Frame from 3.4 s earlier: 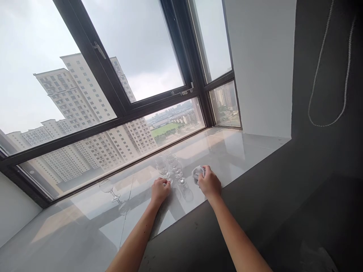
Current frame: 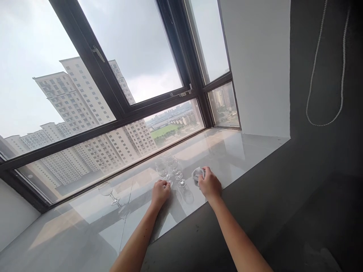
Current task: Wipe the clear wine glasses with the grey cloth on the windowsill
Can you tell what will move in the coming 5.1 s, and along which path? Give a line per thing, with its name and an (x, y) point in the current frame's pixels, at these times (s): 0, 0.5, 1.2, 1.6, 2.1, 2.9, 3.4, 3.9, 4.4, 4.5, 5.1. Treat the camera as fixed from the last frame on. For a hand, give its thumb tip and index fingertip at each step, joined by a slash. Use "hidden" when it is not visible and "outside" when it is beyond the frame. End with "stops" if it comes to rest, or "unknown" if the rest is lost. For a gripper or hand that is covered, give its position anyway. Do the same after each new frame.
grey cloth: (198, 175) (198, 176) (200, 176) (200, 176) (200, 176) (200, 176) (199, 177) (188, 171) (183, 181) (184, 181) (184, 185)
clear wine glass: (109, 193) (109, 193) (109, 193) (109, 193) (124, 191) (157, 188) (158, 188) (163, 187) (164, 187) (164, 187) (166, 188)
left hand: (168, 183)/(169, 188) (168, 183)/(169, 188) (159, 190)/(160, 193) (112, 193)/(99, 194) unknown
right hand: (203, 175)/(202, 170) (203, 175)/(202, 170) (205, 173)/(205, 169) (205, 174)/(204, 170) (205, 174)/(204, 169) (205, 174)/(204, 170) (204, 174)/(203, 169) (194, 171)/(192, 165) (184, 176)/(182, 169) (186, 175)/(183, 168) (185, 177)/(185, 172)

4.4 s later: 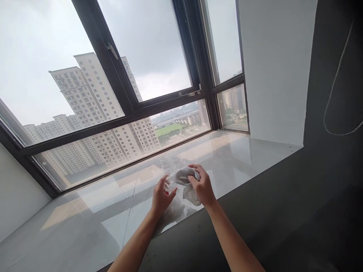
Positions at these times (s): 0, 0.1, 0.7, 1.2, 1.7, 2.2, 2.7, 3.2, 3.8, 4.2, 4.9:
grey cloth: (188, 180) (189, 180) (189, 184) (180, 181) (176, 187) (175, 191) (179, 192) (181, 192) (182, 190) (193, 182) (179, 187)
clear wine glass: (170, 184) (170, 184) (172, 186) (173, 187) (173, 190) (173, 192) (173, 191) (174, 191) (173, 190) (166, 187) (162, 181)
left hand: (174, 188)/(169, 176) (174, 188)/(169, 176) (176, 190)/(172, 177) (176, 191)/(173, 178) (178, 196)/(176, 181) (179, 199)/(177, 184) (177, 199)/(177, 184) (178, 198)/(177, 183) (178, 197)/(177, 182) (173, 188)/(166, 179) (164, 179)/(158, 175)
right hand: (190, 175)/(187, 168) (191, 174)/(189, 167) (190, 176)/(190, 172) (184, 181)/(184, 171) (180, 188)/(174, 175) (180, 191)/(177, 170) (179, 191)/(175, 173) (179, 188)/(178, 171) (180, 185)/(180, 171) (194, 171)/(195, 165) (180, 187)/(179, 178)

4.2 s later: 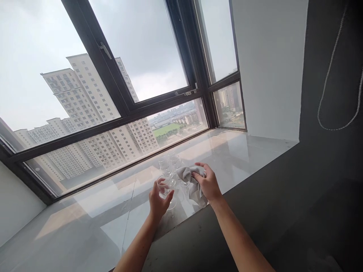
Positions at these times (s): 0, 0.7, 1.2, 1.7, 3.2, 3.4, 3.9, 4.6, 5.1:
grey cloth: (193, 182) (179, 188) (193, 173) (207, 177) (205, 180) stops
clear wine glass: (165, 190) (159, 184) (166, 184) (166, 184) (162, 180) stops
left hand: (172, 189)/(165, 181) (163, 181)/(157, 177) (170, 182)/(163, 177) (171, 183)/(166, 180) (170, 189)/(169, 186) (173, 189)/(169, 186) (169, 188)/(168, 186) stops
right hand: (193, 172)/(194, 165) (179, 188)/(178, 179) (195, 171)/(195, 163) (208, 171)/(208, 165) (208, 173)/(208, 169) stops

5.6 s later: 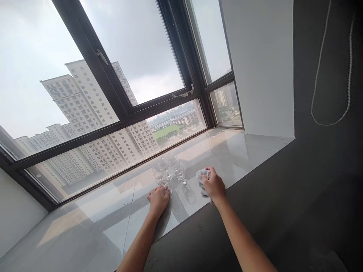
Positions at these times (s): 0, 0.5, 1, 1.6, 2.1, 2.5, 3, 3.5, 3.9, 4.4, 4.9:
clear wine glass: (161, 180) (161, 180) (152, 186) (152, 185) (133, 189) (112, 195) (109, 196) (109, 197) (106, 200) (107, 199) (103, 202)
clear wine glass: (164, 174) (165, 174) (155, 180) (153, 180) (133, 182) (113, 190) (111, 192) stops
left hand: (167, 190)/(168, 190) (169, 190)/(170, 193) (160, 197)/(160, 202) (160, 197)/(164, 190) (141, 198)/(141, 202) (121, 203)/(123, 201) (119, 204)/(117, 207) (118, 203)/(116, 208) (116, 206)/(114, 210) (118, 206)/(115, 208) (113, 207)/(105, 210)

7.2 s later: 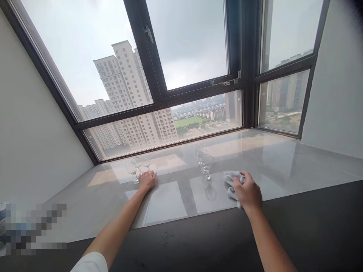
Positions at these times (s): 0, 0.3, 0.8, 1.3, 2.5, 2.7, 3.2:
clear wine glass: (206, 171) (206, 171) (206, 171) (206, 168) (189, 167) (182, 169) (160, 173)
left hand: (154, 174)/(154, 172) (152, 174)/(151, 172) (206, 189)/(207, 177) (221, 185)/(213, 172) (202, 191)/(198, 178) (195, 192)/(192, 180) (176, 190)/(169, 182)

